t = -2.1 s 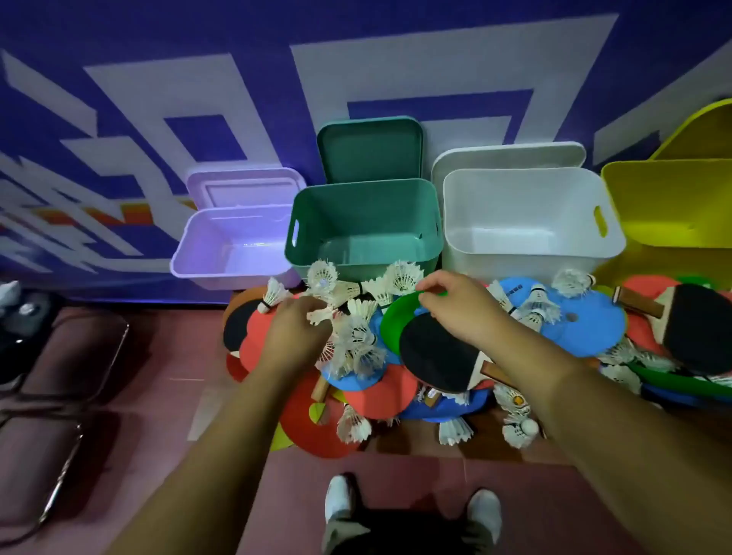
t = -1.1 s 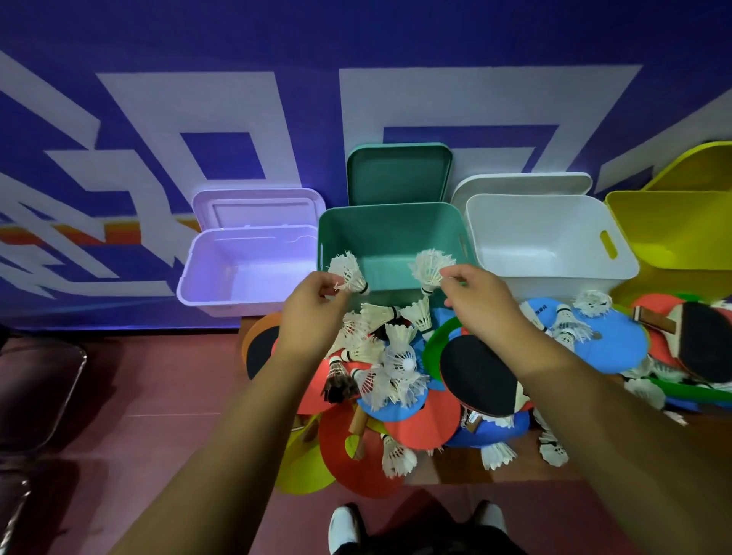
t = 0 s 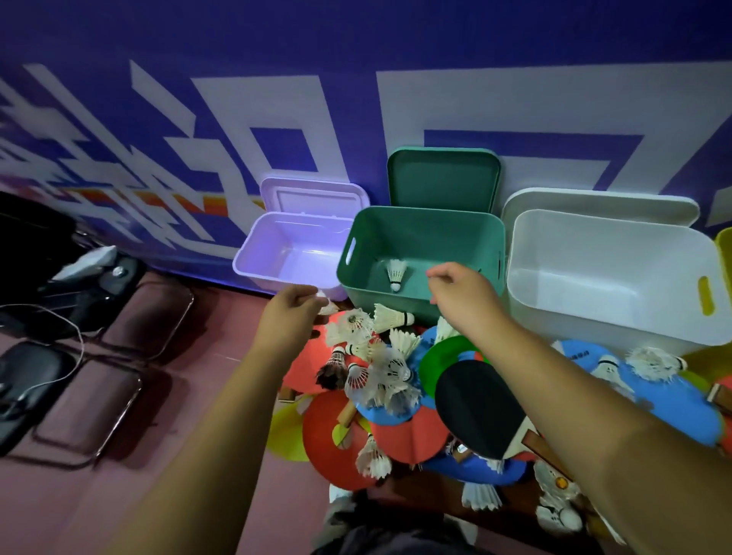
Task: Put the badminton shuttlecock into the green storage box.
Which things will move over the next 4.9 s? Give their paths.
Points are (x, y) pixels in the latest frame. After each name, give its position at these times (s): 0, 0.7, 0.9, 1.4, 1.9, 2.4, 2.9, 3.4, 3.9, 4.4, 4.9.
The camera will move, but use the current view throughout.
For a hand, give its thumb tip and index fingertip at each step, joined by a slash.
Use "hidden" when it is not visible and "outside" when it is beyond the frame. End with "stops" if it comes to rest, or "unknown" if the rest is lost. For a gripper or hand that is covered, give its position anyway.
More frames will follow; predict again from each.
white feather shuttlecock: (446, 274) (452, 293) stops
white feather shuttlecock: (327, 307) (327, 307) (321, 306) (327, 308) (317, 301) (335, 277) (364, 280) (365, 269) (397, 282) hidden hidden
white feather shuttlecock: (356, 326) (356, 326) (355, 320) (357, 321) (371, 311) (378, 300) (411, 287) (431, 286) (426, 272) stops
left hand: (321, 300)/(317, 294) (282, 329)/(289, 320) (298, 322)/(297, 312) (305, 316)/(302, 318) (293, 319)/(288, 320) (337, 305)/(338, 304) (367, 304)/(364, 311) (364, 285)/(357, 297) (347, 273)/(346, 268) (331, 325)/(317, 323) (321, 327)/(322, 331)
right hand: (436, 278)/(424, 271) (351, 322)/(350, 300) (349, 321)/(346, 301) (357, 305)/(353, 304) (372, 299)/(367, 295) (385, 297)/(379, 297) (415, 300)/(417, 307) (438, 294)/(439, 294) (439, 282)/(428, 279) (361, 336)/(369, 331) (370, 335)/(369, 336)

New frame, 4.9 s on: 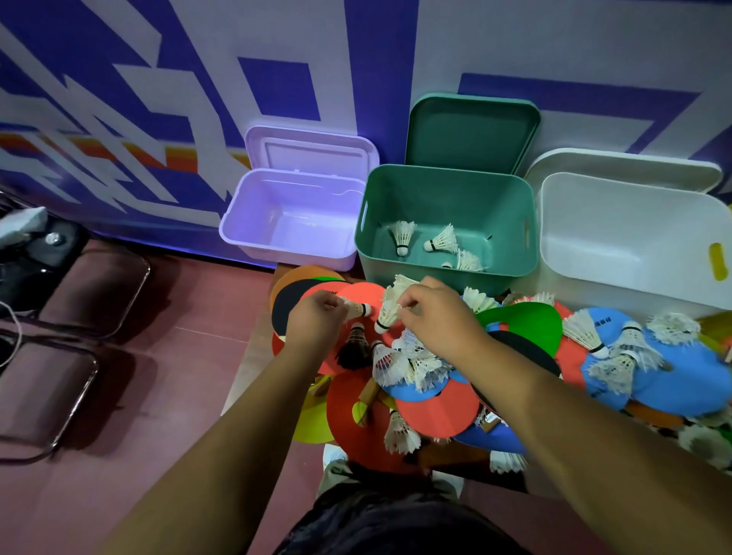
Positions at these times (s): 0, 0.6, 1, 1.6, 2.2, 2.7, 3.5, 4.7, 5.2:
white feather shuttlecock: (355, 310) (377, 261) (398, 224) (406, 256) hidden hidden hidden hidden hidden
white feather shuttlecock: (390, 311) (441, 258) (456, 215) (429, 259) (429, 259) (429, 259) hidden hidden hidden
black feather shuttlecock: (355, 347) (355, 347) (355, 347) (355, 347) (356, 345) (354, 350) (388, 289) (417, 232) (417, 232)
white feather shuttlecock: (431, 318) (431, 318) (431, 318) (431, 318) (424, 315) (421, 314) (448, 265) (462, 238) (462, 238)
left hand: (342, 303)/(343, 307) (362, 252)/(359, 271) (381, 229)/(378, 221) (350, 276)/(358, 275) (360, 335)/(342, 322) (363, 336)/(338, 325) (415, 260)/(404, 275) (407, 203)/(400, 207) (393, 247)/(391, 240)
right hand: (403, 311)/(402, 312) (464, 257)/(464, 257) (477, 233)/(479, 217) (451, 267)/(438, 260) (434, 315)/(429, 297) (449, 308)/(429, 304) (485, 262)/(472, 255) (526, 234)/(516, 223) (507, 252)/(495, 244)

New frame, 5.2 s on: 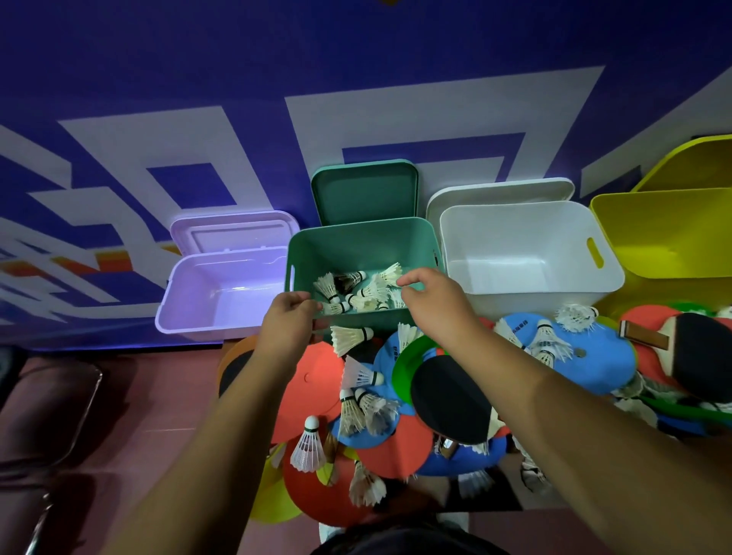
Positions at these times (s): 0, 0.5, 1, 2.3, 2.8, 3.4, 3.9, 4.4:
white feather shuttlecock: (376, 411) (376, 411) (371, 409) (399, 275) (407, 278) stops
white feather shuttlecock: (351, 413) (351, 413) (351, 413) (351, 413) (351, 413) (352, 412) (352, 401) (331, 333)
white plastic shuttlecock: (360, 374) (360, 374) (360, 374) (360, 374) (360, 374) (355, 374) (351, 374) (378, 291)
left hand: (312, 305)/(310, 299) (297, 379)/(292, 372) (312, 418)/(296, 421) (330, 291)/(328, 297) (323, 340)/(327, 342) (360, 423)/(338, 404) (355, 416)/(339, 398) (323, 335)/(326, 332)
right hand: (409, 288)/(398, 283) (372, 340)/(364, 342) (378, 416)/(359, 390) (424, 279)/(415, 274) (398, 319)/(391, 324) (374, 388)/(366, 363) (362, 390)/(360, 373) (377, 310)/(385, 295)

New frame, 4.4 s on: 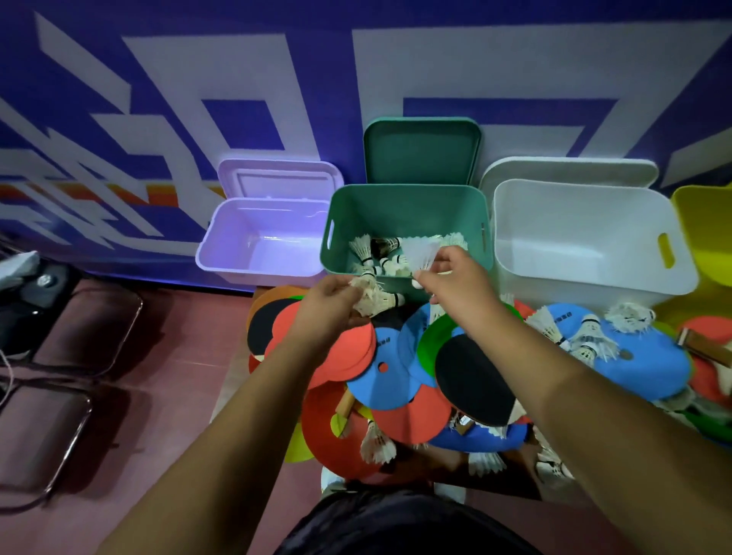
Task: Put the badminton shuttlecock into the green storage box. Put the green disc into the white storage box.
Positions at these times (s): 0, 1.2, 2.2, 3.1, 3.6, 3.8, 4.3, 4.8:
white plastic shuttlecock: (420, 255) (436, 266) (436, 266) (436, 266) hidden hidden hidden hidden
white feather shuttlecock: (385, 301) (387, 299) (363, 220) hidden hidden hidden hidden hidden
white feather shuttlecock: hidden (440, 312) (422, 214) (409, 240) (409, 240) (409, 240) hidden hidden
green disc: (440, 341) (440, 341) (440, 341) (440, 341) (481, 327) (483, 324) (472, 291) (450, 299)
black table tennis racket: (477, 381) (477, 381) (477, 381) (477, 381) (477, 381) (477, 381) (495, 381) (477, 382)
left hand: (357, 292)/(360, 289) (372, 307)/(379, 296) (352, 217)/(333, 201) (382, 284)/(390, 277) (440, 333)/(434, 341) (443, 314)/(439, 327) (444, 285)/(447, 286) (419, 299)/(418, 318)
right hand: (417, 274)/(427, 260) (452, 306)/(451, 303) (441, 225)/(443, 201) (460, 262)/(451, 263) (528, 324)/(517, 314) (532, 329)/(529, 305) (513, 361)/(533, 347) (485, 397)/(516, 347)

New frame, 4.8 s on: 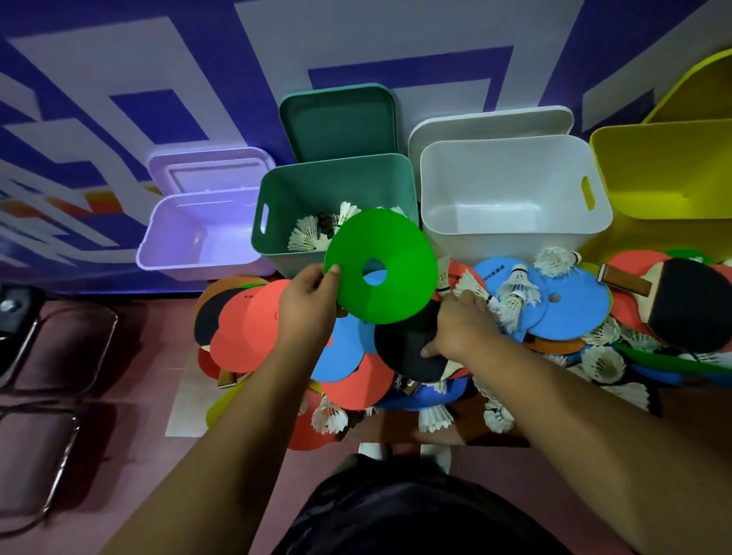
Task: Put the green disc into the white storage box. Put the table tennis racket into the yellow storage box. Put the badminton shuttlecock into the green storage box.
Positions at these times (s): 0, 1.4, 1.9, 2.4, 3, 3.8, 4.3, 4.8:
green disc: (380, 267) (498, 213) stops
black table tennis racket: (414, 343) (661, 222) (643, 194) (626, 209) (645, 215) stops
white feather shuttlecock: (556, 262) (556, 262) (556, 262) (556, 262) (556, 262) (555, 251) (475, 245) (383, 185)
white feather shuttlecock: (508, 311) (508, 311) (508, 311) (508, 311) (508, 311) (517, 310) (449, 314) (328, 279)
left hand: (334, 267)/(339, 286) (515, 216)/(521, 218) (574, 221)/(586, 222) (561, 244)/(574, 247) (517, 260)/(531, 254) (547, 316)/(504, 302) (444, 291)/(430, 302) (308, 254)/(310, 273)
right hand: (420, 356)/(450, 305) (729, 194)/(726, 209) (713, 165)/(707, 169) (704, 177)/(695, 177) (611, 232)/(594, 235) (591, 260)/(587, 252) (507, 237)/(500, 243) (401, 189)/(392, 175)

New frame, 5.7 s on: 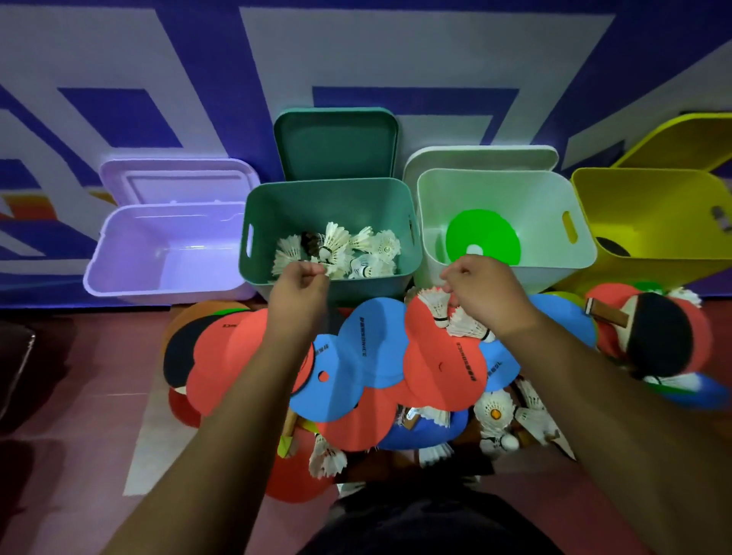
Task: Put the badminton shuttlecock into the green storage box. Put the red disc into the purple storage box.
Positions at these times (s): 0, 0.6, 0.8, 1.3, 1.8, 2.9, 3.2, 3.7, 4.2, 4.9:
white feather shuttlecock: (435, 304) (442, 304) (440, 304) (387, 310) (304, 281) hidden hidden hidden hidden hidden
white feather shuttlecock: (469, 326) (462, 329) (465, 324) (421, 261) (375, 248) hidden hidden hidden hidden hidden
red disc: (261, 347) (261, 347) (261, 347) (261, 347) (261, 347) (261, 347) (261, 347) (268, 349) (265, 340) (226, 336)
red disc: hidden hidden hidden hidden hidden hidden hidden (275, 386) (275, 378) (297, 338)
left hand: (320, 277)/(323, 274) (437, 312)/(434, 292) (435, 315)/(435, 315) (384, 316)/(384, 323) (294, 288)/(301, 294) (303, 287)/(310, 288) (246, 318)/(245, 308) (241, 354)/(220, 346) (258, 349)/(221, 342) (180, 347)/(179, 353)
right hand: (452, 275)/(446, 287) (485, 339)/(455, 316) (485, 329)/(483, 322) (440, 275)/(451, 272) (383, 263)/(368, 251) (395, 305)/(381, 309) (348, 338)/(337, 346) (300, 369)/(306, 372) (292, 355)/(298, 360) (313, 304)/(310, 318)

